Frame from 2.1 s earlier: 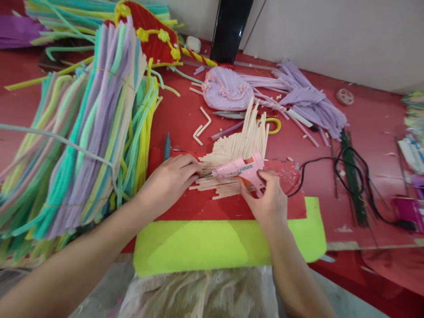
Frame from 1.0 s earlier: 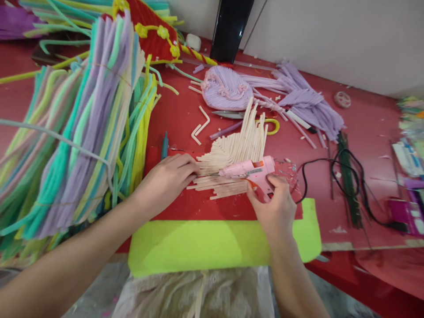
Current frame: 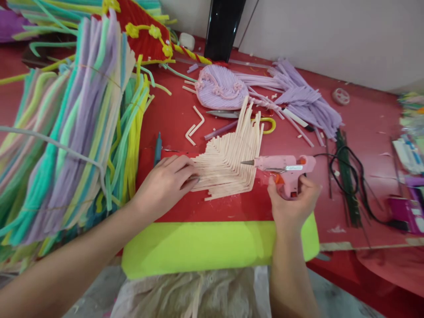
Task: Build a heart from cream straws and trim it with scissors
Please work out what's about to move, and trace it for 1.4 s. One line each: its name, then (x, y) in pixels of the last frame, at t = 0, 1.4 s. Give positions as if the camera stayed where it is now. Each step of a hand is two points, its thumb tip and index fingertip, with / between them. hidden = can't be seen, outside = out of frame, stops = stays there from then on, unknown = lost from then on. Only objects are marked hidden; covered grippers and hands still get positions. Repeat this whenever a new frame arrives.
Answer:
pink hot glue gun: (290, 167) (319, 141)
left hand: (196, 177)/(196, 176) (209, 164)/(212, 153)
right hand: (267, 180)/(294, 177) (297, 156)/(316, 153)

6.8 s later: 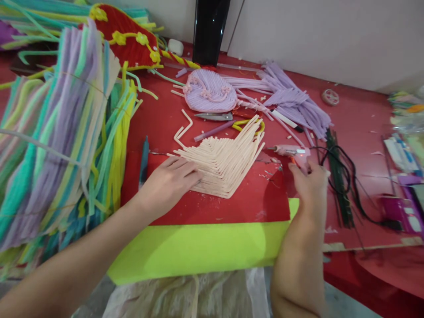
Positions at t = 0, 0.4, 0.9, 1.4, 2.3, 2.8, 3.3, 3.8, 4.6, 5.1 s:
right hand: (289, 164)/(300, 160) (272, 159)/(275, 153) (216, 183)/(212, 181) (215, 184)/(211, 180) (209, 195)/(209, 197) (209, 199)/(206, 193) (205, 205)/(202, 191) (218, 192)/(214, 180) (216, 189)/(212, 172) (213, 192)/(208, 174)

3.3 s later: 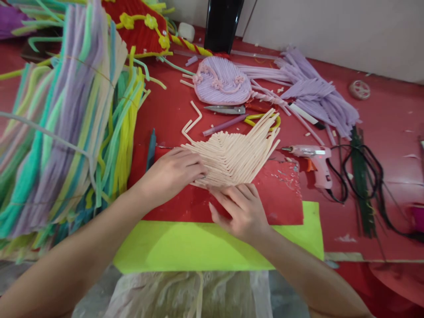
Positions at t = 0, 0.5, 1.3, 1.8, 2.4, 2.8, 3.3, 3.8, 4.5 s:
right hand: (212, 203)/(210, 189) (227, 191)/(223, 178) (225, 188)/(221, 169) (221, 191)/(217, 171) (218, 189)/(220, 163) (223, 184)/(219, 165) (257, 176)/(246, 163) (265, 177)/(251, 170) (261, 177)/(241, 169)

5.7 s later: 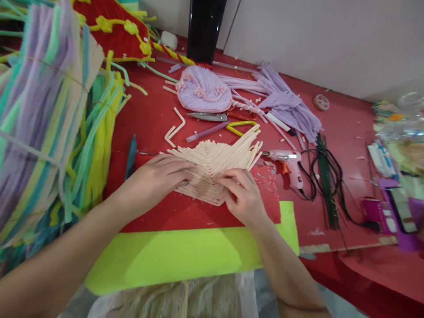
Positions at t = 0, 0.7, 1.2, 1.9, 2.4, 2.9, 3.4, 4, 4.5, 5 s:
pink hot glue gun: (290, 161) (290, 161) (290, 161) (289, 160) (303, 157) (288, 151) (249, 159) (241, 161) (237, 165) (238, 164)
cream straw heart: (212, 168) (212, 168) (212, 168) (216, 168) (196, 171) (206, 178) (193, 167) (189, 167) stops
left hand: (183, 182)/(190, 182) (187, 182)/(192, 182) (193, 156)/(195, 150) (216, 146)/(210, 145) (206, 148)/(199, 144) (196, 176)/(199, 174) (194, 198)/(194, 184) stops
right hand: (228, 185)/(214, 182) (244, 173)/(231, 172) (302, 164)/(303, 162) (288, 163)/(290, 165) (306, 161)/(300, 165) (284, 159)/(289, 160) (241, 178)/(258, 164) (237, 180)/(251, 168) (235, 181)/(247, 170) (237, 181)/(247, 170)

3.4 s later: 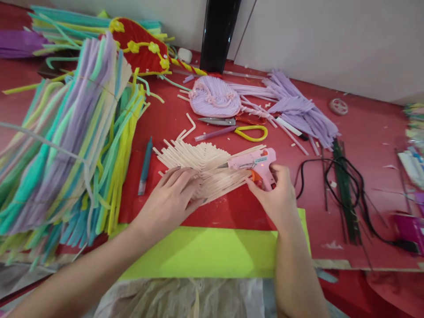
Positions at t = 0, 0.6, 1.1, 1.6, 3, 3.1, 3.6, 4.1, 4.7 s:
pink hot glue gun: (257, 162) (249, 164) (245, 167) (245, 167) (258, 164) (259, 164) (276, 160) (295, 162) (291, 168)
right hand: (248, 180)/(266, 168) (244, 182)/(259, 171) (242, 183)/(254, 173) (244, 184)/(254, 173) (256, 182)/(268, 171) (257, 182)/(269, 171) (266, 176)/(283, 170) (285, 173)/(300, 174) (298, 168)/(304, 166)

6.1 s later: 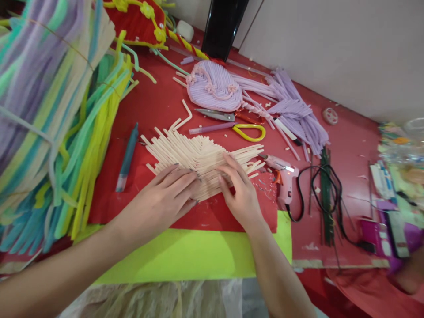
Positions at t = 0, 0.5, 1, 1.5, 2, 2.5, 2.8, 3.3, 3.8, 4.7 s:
pink hot glue gun: (284, 172) (284, 172) (284, 172) (284, 172) (284, 172) (284, 172) (284, 172) (292, 173) (300, 175) (300, 175)
left hand: (194, 198)/(200, 186) (195, 197)/(201, 186) (207, 221)/(218, 208) (211, 145)/(214, 145) (207, 161)/(209, 162) (207, 167)/(208, 166) (208, 167)/(208, 166) (207, 168)/(207, 166) (205, 167)/(207, 166) (203, 169)/(207, 167)
right hand: (223, 180)/(216, 170) (223, 179)/(216, 171) (222, 180)/(216, 170) (223, 179)/(217, 171) (224, 179)/(218, 171) (222, 179)/(216, 171) (261, 171)/(258, 164) (290, 178)/(299, 181) (251, 153)/(247, 152) (222, 173)/(217, 170)

